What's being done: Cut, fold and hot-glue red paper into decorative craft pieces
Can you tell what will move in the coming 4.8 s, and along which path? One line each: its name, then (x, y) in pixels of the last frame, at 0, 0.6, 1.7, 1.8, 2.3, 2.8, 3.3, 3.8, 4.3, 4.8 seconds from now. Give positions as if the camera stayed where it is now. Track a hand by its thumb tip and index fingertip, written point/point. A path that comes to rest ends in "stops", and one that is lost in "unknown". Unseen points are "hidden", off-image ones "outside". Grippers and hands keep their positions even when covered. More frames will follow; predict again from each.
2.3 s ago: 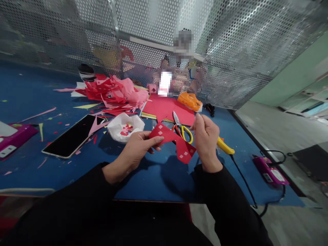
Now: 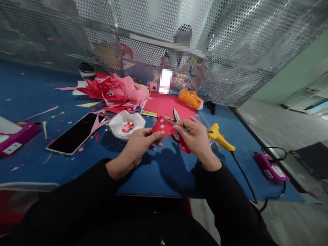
red paper cutout with pink squares: (169, 130) (164, 107) (164, 109) (165, 109) (169, 105) (126, 71) (95, 71) hidden hidden hidden
plain red paper sheet with two pointed ends: (164, 107) (164, 107) (164, 107) (164, 107) (164, 107) (164, 107) (164, 107) (164, 107) (169, 107) (167, 93)
left hand: (166, 132)/(163, 137) (151, 116)/(147, 121) (152, 117)/(150, 124) (151, 116)/(150, 125) (159, 115)/(156, 94) (111, 72)/(118, 70) (103, 72)/(96, 67) (152, 94)/(151, 90) (167, 115)/(165, 111) (166, 90)/(163, 85)
right hand: (173, 126)/(172, 130) (179, 116)/(179, 116) (183, 115)/(179, 117) (176, 119)/(178, 116) (178, 121)/(184, 110) (182, 130)/(186, 119) (174, 139)/(172, 134) (171, 140)/(168, 134) stops

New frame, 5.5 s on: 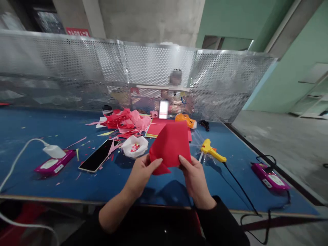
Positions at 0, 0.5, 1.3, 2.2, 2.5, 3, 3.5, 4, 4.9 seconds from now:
plain red paper sheet with two pointed ends: (171, 145) (160, 158) (168, 157) (170, 159) (168, 156) (162, 168) (159, 157) (159, 168) (160, 170)
small bowl lined with white tissue: (135, 147) (135, 147) (135, 147) (134, 139) stops
left hand: (165, 159)/(165, 155) (156, 159)/(156, 159) (156, 161)/(154, 172) (135, 145)/(135, 137) (172, 185)/(160, 150) (175, 194)/(175, 167) (147, 171)/(148, 168) (134, 173)/(132, 169) (127, 170)/(127, 161)
right hand: (179, 156)/(178, 153) (177, 159)/(175, 161) (178, 162)/(179, 164) (179, 161)/(180, 160) (174, 160)/(177, 159) (167, 159)/(173, 177) (185, 156)/(185, 167) (182, 158)/(187, 169) (183, 164)/(184, 169)

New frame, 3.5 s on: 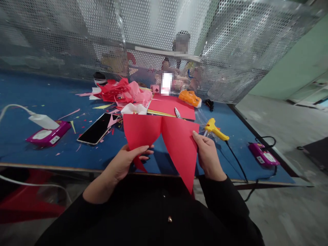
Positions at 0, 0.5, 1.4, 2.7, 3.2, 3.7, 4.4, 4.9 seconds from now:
plain red paper sheet with two pointed ends: (167, 132) (165, 142) (165, 144) (145, 136) (149, 136) (151, 137) (141, 113) (134, 116)
left hand: (151, 146)/(151, 143) (136, 146)/(134, 143) (128, 144)/(127, 136) (158, 148)/(141, 160) (160, 153)/(153, 158) (160, 144)/(156, 144) (159, 130)/(154, 127) (150, 124)/(146, 123)
right hand: (192, 132)/(189, 143) (187, 134)/(190, 145) (188, 140)/(188, 144) (163, 148)/(165, 135) (166, 145)/(168, 142) (162, 150)/(163, 143) (166, 147)/(169, 142) (171, 145)/(170, 140)

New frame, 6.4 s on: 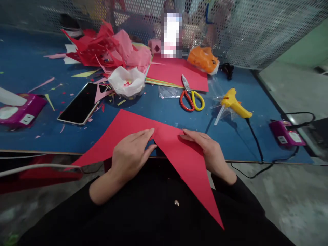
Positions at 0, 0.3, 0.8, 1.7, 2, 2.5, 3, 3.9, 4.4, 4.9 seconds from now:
plain red paper sheet with two pointed ends: (160, 137) (159, 133) (166, 128) (165, 125) (164, 125) (164, 125) (163, 126) (164, 142) (160, 145) (162, 145)
left hand: (155, 143)/(155, 130) (152, 142)/(155, 137) (153, 138)/(153, 139) (154, 136)/(154, 138) (156, 135)/(155, 138) (156, 133)/(154, 139) (155, 135)/(154, 138) (152, 137)/(154, 140) (150, 139)/(153, 143) (150, 140)/(153, 144)
right hand: (186, 148)/(180, 132) (188, 144)/(184, 131) (188, 133)/(189, 127) (184, 131)/(192, 120) (185, 130)/(192, 120) (183, 129)/(192, 120) (187, 132)/(191, 124) (198, 140)/(190, 140) (186, 143)/(180, 139) (188, 146)/(182, 147)

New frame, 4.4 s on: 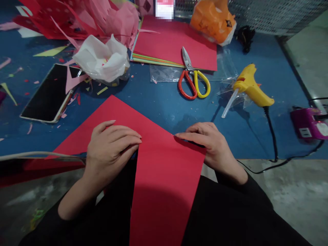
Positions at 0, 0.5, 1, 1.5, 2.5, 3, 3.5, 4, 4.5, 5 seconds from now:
plain red paper sheet with two pointed ends: (151, 147) (153, 146) (151, 142) (153, 120) (151, 118) (148, 122) (148, 122) (150, 119) (150, 120) (148, 124)
left hand: (138, 140)/(142, 144) (138, 141)/(142, 145) (136, 143)/(139, 144) (138, 139)/(139, 142) (141, 136)/(138, 141) (136, 144)/(134, 138) (149, 159)/(146, 141) (159, 164)/(158, 140) stops
right hand: (183, 142)/(176, 137) (186, 146)/(178, 147) (186, 143)/(176, 144) (180, 138)/(182, 142) (177, 134)/(184, 138) (176, 136)/(185, 140) (176, 135)/(186, 141) (177, 134)/(183, 136) (178, 133)/(183, 136) (169, 161)/(167, 140)

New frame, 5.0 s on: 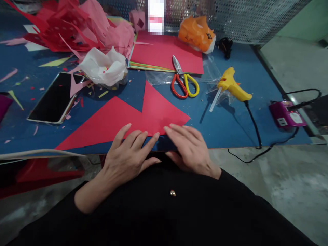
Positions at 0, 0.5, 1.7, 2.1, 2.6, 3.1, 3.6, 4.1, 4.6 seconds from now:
plain red paper sheet with two pointed ends: (146, 120) (144, 121) (136, 117) (118, 83) (136, 66) (139, 74) (136, 86) (137, 91) (113, 79)
left hand: (160, 155)/(157, 134) (154, 155)/(151, 136) (121, 147)/(126, 146) (118, 92)/(112, 90) (128, 69)/(125, 72) (140, 63)/(132, 65) (133, 64)/(121, 58) (146, 78)/(138, 73) (114, 61)/(100, 57)
right hand: (167, 152)/(164, 131) (160, 163)/(159, 137) (160, 125)/(158, 127) (154, 91)/(155, 101) (158, 70)/(163, 86) (155, 79)/(155, 91) (155, 71)/(159, 94) (145, 68)/(150, 83) (179, 80)/(180, 78)

